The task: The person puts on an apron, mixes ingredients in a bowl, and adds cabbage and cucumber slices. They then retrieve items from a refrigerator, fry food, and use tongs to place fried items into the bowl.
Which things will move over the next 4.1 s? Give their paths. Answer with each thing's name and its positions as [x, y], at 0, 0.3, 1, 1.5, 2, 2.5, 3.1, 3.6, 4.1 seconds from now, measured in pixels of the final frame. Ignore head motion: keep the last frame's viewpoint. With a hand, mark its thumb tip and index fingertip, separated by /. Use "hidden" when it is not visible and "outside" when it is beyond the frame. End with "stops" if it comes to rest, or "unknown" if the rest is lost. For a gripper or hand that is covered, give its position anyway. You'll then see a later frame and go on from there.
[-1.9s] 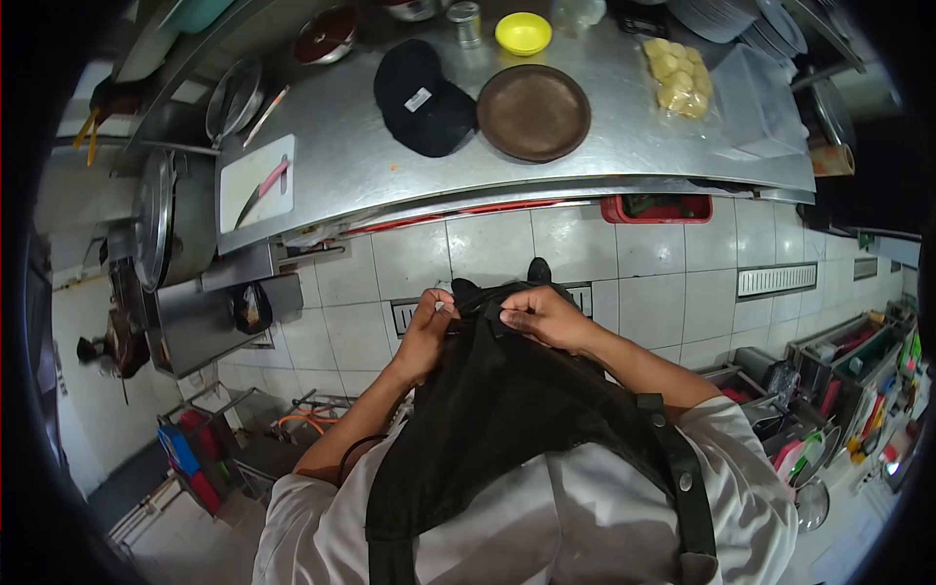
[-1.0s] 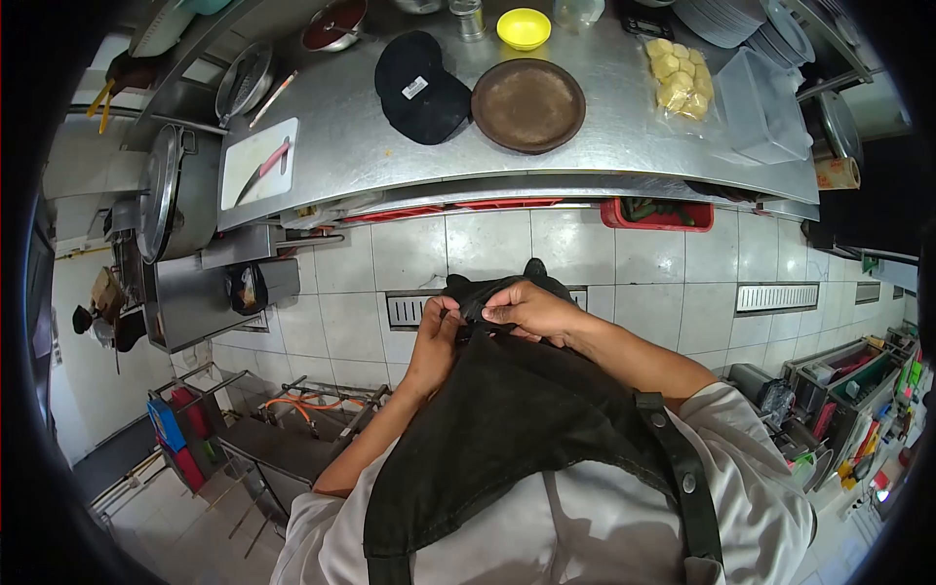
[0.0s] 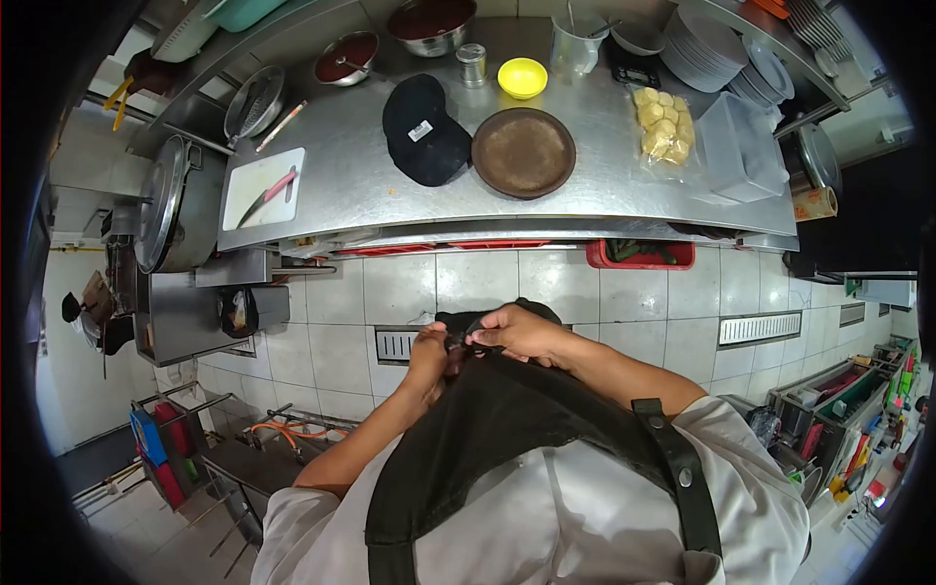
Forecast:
black baseball cap: [423, 132] [423, 132] [423, 132] [423, 132] [370, 131] [316, 154] [324, 167] [406, 267] [423, 569]
brown shallow bowl: [522, 152] [522, 152] [522, 152] [522, 151] [471, 146] [406, 136] stops
left hand: [449, 327]/[453, 325] [452, 319]/[454, 314] [461, 303]/[463, 299] [427, 215]/[415, 196] [385, 150]/[387, 134] [361, 156]/[347, 132] [324, 171]/[305, 195] [334, 253]/[351, 276] [446, 577]/[424, 566]
right hand: [475, 331]/[473, 343] [475, 319]/[474, 331] [466, 296]/[473, 300] [556, 149]/[570, 125] [499, 157]/[515, 132] [437, 33]/[450, 27] [330, 151]/[322, 141] [407, 254]/[355, 259] [438, 584]/outside

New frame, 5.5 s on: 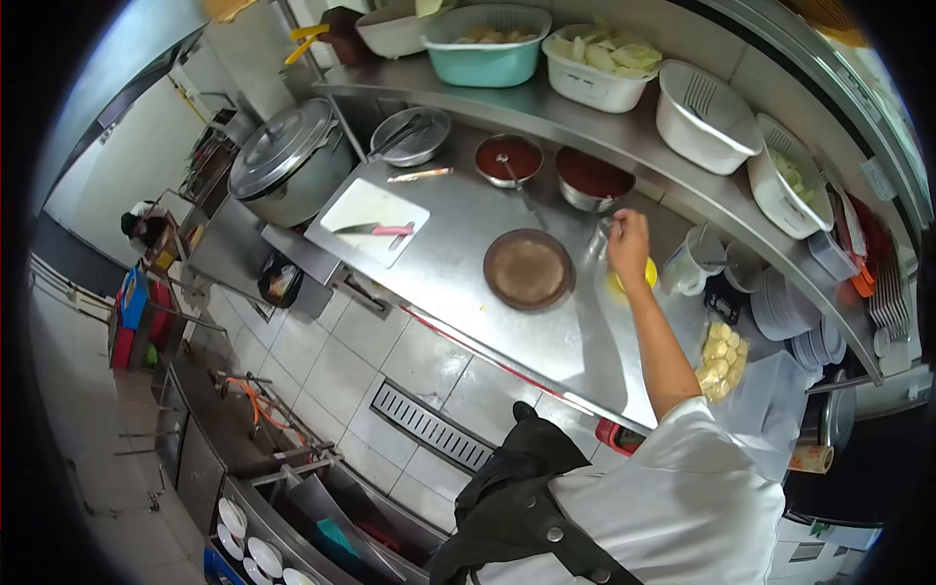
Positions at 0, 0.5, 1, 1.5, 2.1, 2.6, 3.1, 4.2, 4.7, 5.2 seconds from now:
brown shallow bowl: [528, 269] [527, 268] [535, 258] [528, 225] [528, 225] [524, 225] [521, 217] [529, 271] [542, 281] [555, 281]
metal sauce spoon: hidden hidden hidden [606, 198] [573, 222] [598, 217] [603, 198] hidden hidden [596, 195]
metal mixing spoon: hidden hidden hidden hidden hidden hidden hidden [700, 92] [704, 69] [575, 332]
left hand: [327, 556]/[314, 551] [503, 287]/[485, 279] [515, 274]/[512, 261] [531, 216]/[507, 199] [492, 231]/[489, 234] [510, 254]/[508, 249] [509, 240]/[506, 226] [492, 284]/[493, 261] [501, 296]/[501, 278] [522, 317]/[515, 312]
right hand: [624, 212]/[627, 203] [603, 181]/[610, 184] [625, 199]/[622, 206] [616, 212]/[612, 213] [586, 257]/[583, 247] [606, 226]/[602, 233] [608, 203]/[601, 206] [707, 107]/[705, 104] [729, 100]/[727, 91] [577, 317]/[573, 312]

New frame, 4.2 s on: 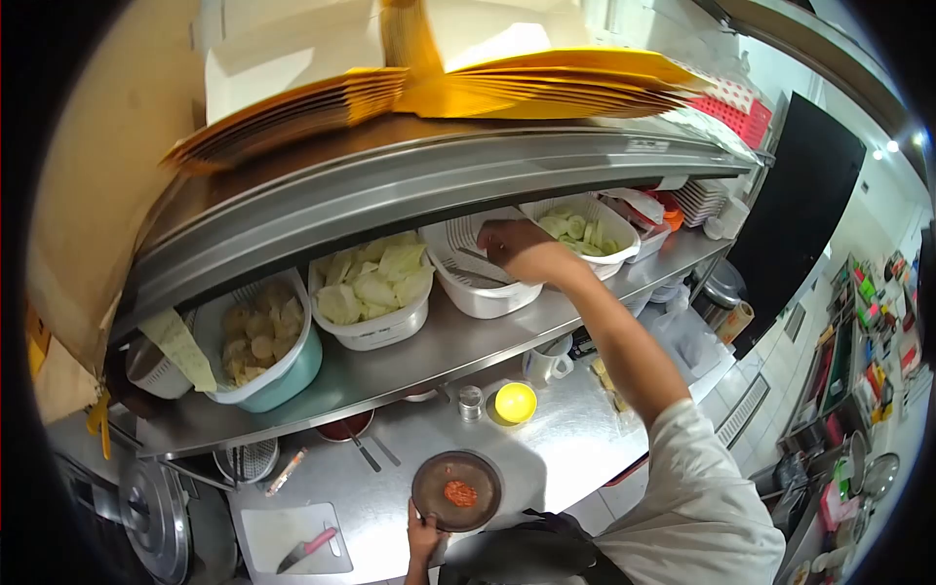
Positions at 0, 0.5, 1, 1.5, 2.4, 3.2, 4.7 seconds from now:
brown shallow bowl: [456, 491] [474, 490] [482, 481] [477, 488] [482, 489] stops
metal mixing spoon: [474, 253] [476, 240] [529, 491] [497, 483] [492, 490] [492, 477] [530, 485]
left hand: [433, 515]/[412, 498] [451, 518]/[433, 505] [481, 514]/[470, 515] [450, 510]/[440, 502] [472, 517]/[458, 507] [473, 518]/[458, 510] [505, 514]/[495, 508]
right hand: [491, 264]/[484, 259] [515, 252]/[508, 244] [519, 482]/[512, 482] [525, 479]/[520, 480] [511, 492]/[496, 488] [520, 481]/[519, 482] [544, 487]/[542, 486]

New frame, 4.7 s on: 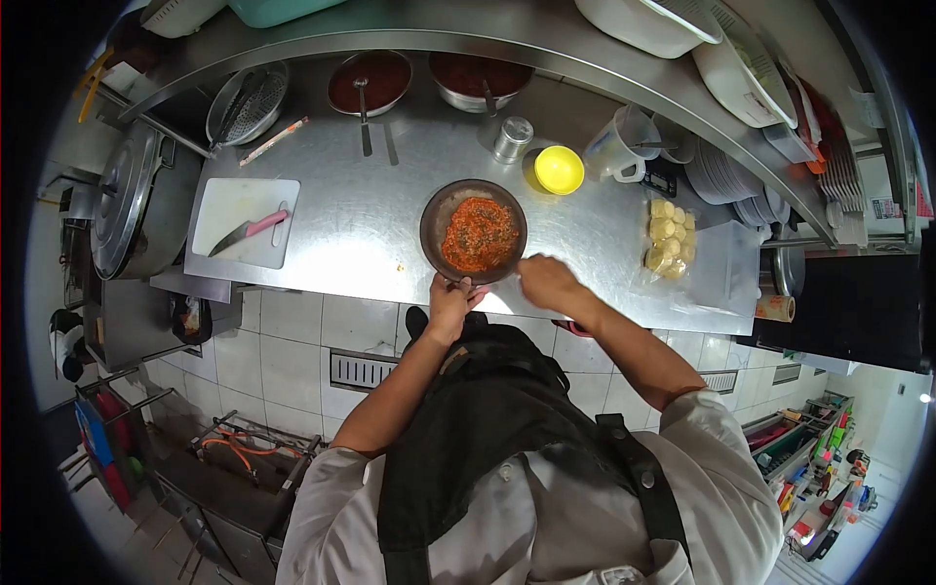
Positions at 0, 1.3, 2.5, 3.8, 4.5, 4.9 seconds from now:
brown shallow bowl: [472, 231] [483, 231] [495, 237] [494, 237] [502, 244] [504, 245]
metal mixing spoon: [518, 265] [470, 264] [502, 247] [545, 215] [499, 258] [497, 268]
left hand: [470, 280]/[464, 268] [446, 266]/[447, 264] [451, 258]/[452, 255] [452, 259]/[441, 238] [483, 297]/[478, 278] [449, 264]/[454, 253]
right hand: [531, 277]/[529, 274] [483, 280]/[481, 280] [521, 275]/[506, 265] [560, 224]/[561, 226] [516, 275]/[502, 259] [516, 286]/[499, 272]

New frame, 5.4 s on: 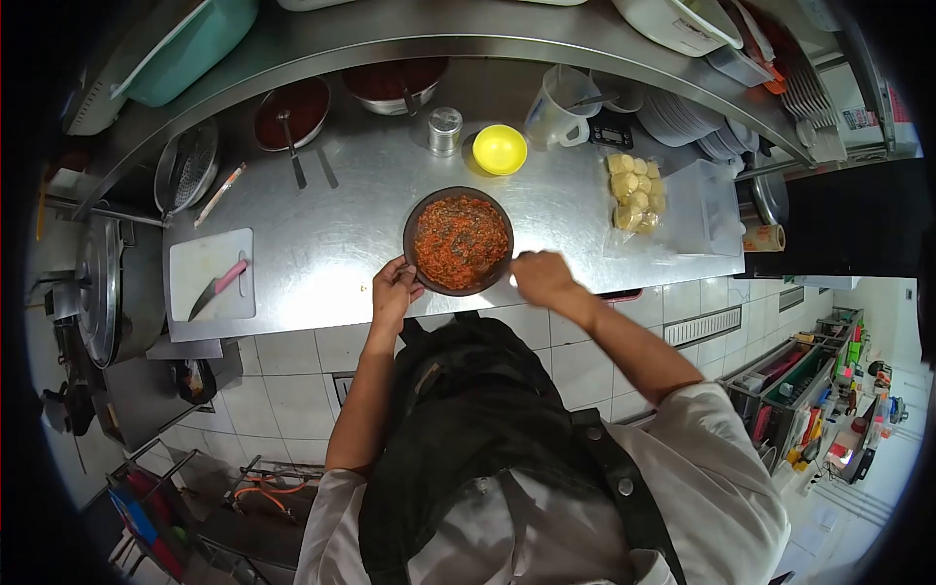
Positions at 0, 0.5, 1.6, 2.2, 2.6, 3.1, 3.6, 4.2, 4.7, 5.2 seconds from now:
brown shallow bowl: [458, 241] [452, 243] [455, 240] [456, 238] [455, 237] [448, 238] [451, 231] [433, 231] stops
metal mixing spoon: [510, 263] [451, 245] [468, 278] [440, 268] [486, 206] [472, 236] [477, 247] [400, 89] [254, 83] hidden
left hand: [413, 267]/[413, 258] [413, 269]/[401, 248] [405, 269]/[407, 253] [403, 263]/[409, 251] [406, 257]/[412, 251] [407, 257]/[412, 249] [403, 242]/[403, 231] [352, 285]/[356, 277] [319, 287]/[322, 280] [292, 272]/[294, 256]
right hand: [519, 273]/[515, 272] [466, 264]/[452, 246] [482, 280]/[465, 271] [469, 280]/[450, 266] [494, 221]/[476, 198] [496, 254]/[495, 247] [511, 268]/[495, 252] [402, 102]/[398, 86] outside [283, 51]/[282, 32]

